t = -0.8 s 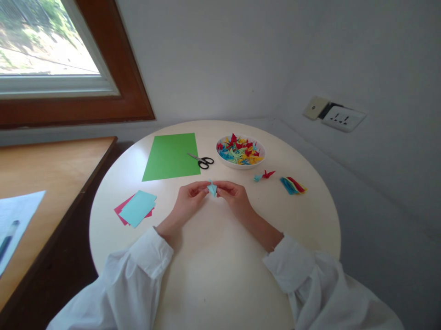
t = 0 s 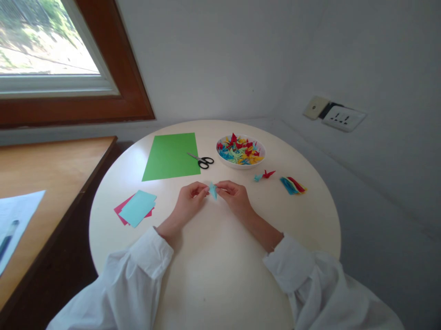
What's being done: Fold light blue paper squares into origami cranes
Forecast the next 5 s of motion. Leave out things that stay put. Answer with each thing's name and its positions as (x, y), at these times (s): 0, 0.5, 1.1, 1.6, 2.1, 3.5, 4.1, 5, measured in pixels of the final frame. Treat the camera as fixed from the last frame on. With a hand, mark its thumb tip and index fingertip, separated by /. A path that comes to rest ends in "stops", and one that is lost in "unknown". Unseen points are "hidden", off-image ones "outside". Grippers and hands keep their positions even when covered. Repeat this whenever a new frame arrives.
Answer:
left hand: (209, 190)/(209, 192) (212, 190)/(211, 192) (212, 191)/(211, 192) (212, 190)/(208, 195) (211, 190)/(210, 195) (207, 186)/(203, 176) (214, 194)/(212, 186) (214, 194)/(212, 187)
right hand: (215, 190)/(214, 187) (214, 191)/(215, 187) (213, 191)/(214, 194) (212, 191)/(213, 196) (210, 197)/(212, 201) (220, 185)/(220, 189) (214, 191)/(214, 186) (214, 192)/(213, 186)

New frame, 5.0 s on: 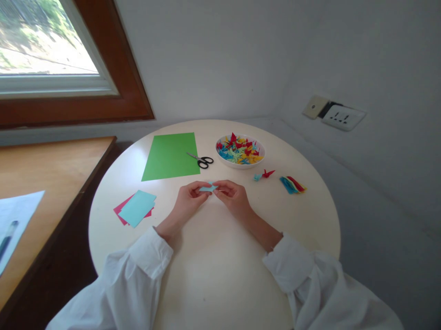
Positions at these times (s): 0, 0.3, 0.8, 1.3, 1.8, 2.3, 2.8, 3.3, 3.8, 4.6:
left hand: (213, 193)/(212, 187) (213, 193)/(212, 187) (213, 191)/(212, 188) (211, 191)/(210, 190) (211, 191)/(208, 191) (210, 191)/(207, 191) (210, 189)/(206, 187) (208, 188)/(204, 179) (211, 190)/(208, 192) (210, 193)/(213, 189)
right hand: (213, 192)/(212, 186) (214, 192)/(213, 186) (213, 193)/(213, 186) (213, 191)/(214, 189) (213, 191)/(214, 190) (212, 192)/(215, 192) (213, 190)/(218, 183) (213, 190)/(217, 191) (212, 191)/(217, 197) (213, 191)/(214, 188)

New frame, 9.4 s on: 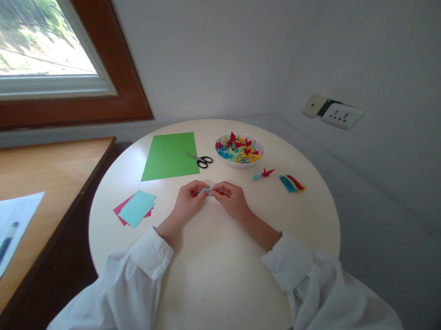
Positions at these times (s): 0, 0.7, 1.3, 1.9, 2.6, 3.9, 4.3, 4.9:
right hand: (211, 193)/(212, 191) (215, 189)/(213, 181) (212, 191)/(212, 189) (212, 190)/(211, 187) (212, 191)/(211, 189) stops

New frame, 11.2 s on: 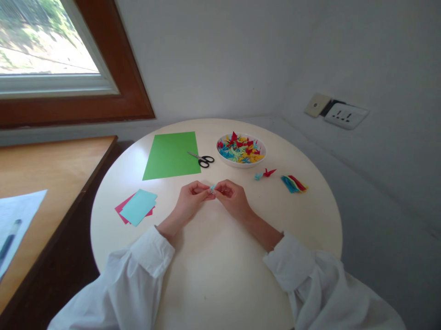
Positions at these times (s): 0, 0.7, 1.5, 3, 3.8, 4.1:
right hand: (213, 192)/(216, 192) (214, 191)/(220, 185) (213, 190)/(220, 200) (214, 187)/(222, 200) (215, 187)/(219, 193) (213, 191)/(217, 190)

